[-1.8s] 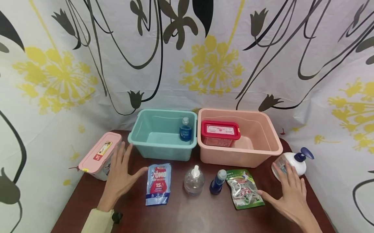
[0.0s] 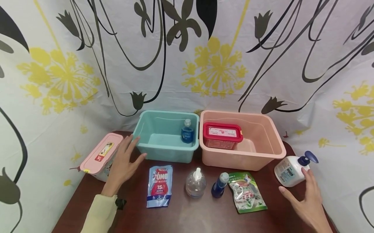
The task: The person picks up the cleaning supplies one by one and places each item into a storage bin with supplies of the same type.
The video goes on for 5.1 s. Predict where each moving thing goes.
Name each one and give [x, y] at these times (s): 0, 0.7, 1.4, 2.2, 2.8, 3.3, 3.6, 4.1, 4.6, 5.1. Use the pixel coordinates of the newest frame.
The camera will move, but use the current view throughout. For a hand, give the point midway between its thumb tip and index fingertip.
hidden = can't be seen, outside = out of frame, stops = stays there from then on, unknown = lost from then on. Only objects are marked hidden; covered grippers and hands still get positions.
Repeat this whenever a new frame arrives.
right hand: [297, 178] [304, 173] [303, 166] [305, 166] [304, 166] [304, 166] [303, 167] [303, 168] [303, 169] [306, 170]

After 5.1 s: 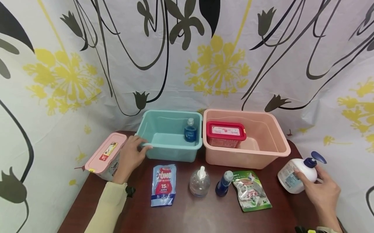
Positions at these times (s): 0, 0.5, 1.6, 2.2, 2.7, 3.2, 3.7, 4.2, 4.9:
white pump bottle with blue pump: [299, 175] [300, 174] [305, 173] [299, 168] [293, 164] [286, 161] [281, 157] [277, 154] [271, 148]
right hand: [311, 168] [313, 168] [318, 165] [311, 159] [305, 156] [296, 152] [292, 147] [287, 144] [280, 138]

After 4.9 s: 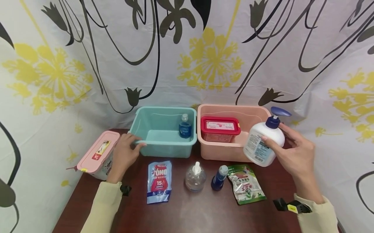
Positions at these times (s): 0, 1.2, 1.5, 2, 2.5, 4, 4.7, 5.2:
white pump bottle with blue pump: [265, 142] [247, 132] [243, 129] [236, 127] [230, 127] [212, 120] [203, 117] [197, 116]
right hand: [273, 131] [254, 120] [248, 117] [241, 115] [235, 114] [216, 107] [206, 104] [199, 102]

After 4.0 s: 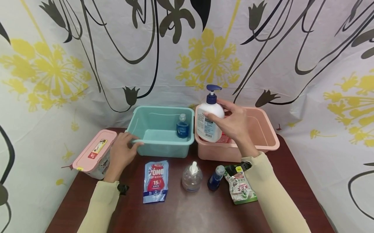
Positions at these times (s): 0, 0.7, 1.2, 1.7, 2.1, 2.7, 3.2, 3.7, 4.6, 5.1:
white pump bottle with blue pump: [210, 120] [200, 117] [194, 116] [188, 115] [183, 116] [179, 117] [178, 119] [177, 121] [176, 126] [177, 127]
right hand: [214, 107] [204, 104] [197, 102] [190, 102] [185, 104] [180, 105] [179, 107] [178, 112] [177, 117] [179, 118]

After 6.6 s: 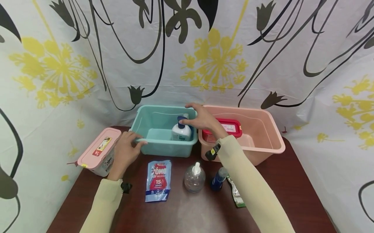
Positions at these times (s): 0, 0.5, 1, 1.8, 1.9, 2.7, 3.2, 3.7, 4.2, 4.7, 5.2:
right hand: [186, 114] [190, 116] [193, 118] [199, 123] [200, 124] [204, 131] [208, 137] [212, 143] [218, 149] [226, 156] [231, 163]

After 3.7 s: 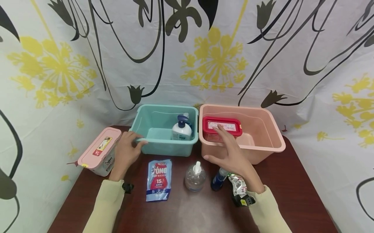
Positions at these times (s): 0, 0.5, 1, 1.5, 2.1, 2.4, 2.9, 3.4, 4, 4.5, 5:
right hand: [213, 142] [219, 149] [227, 155] [232, 162] [230, 166] [229, 169] [223, 173] [223, 174] [223, 174] [223, 172] [225, 171]

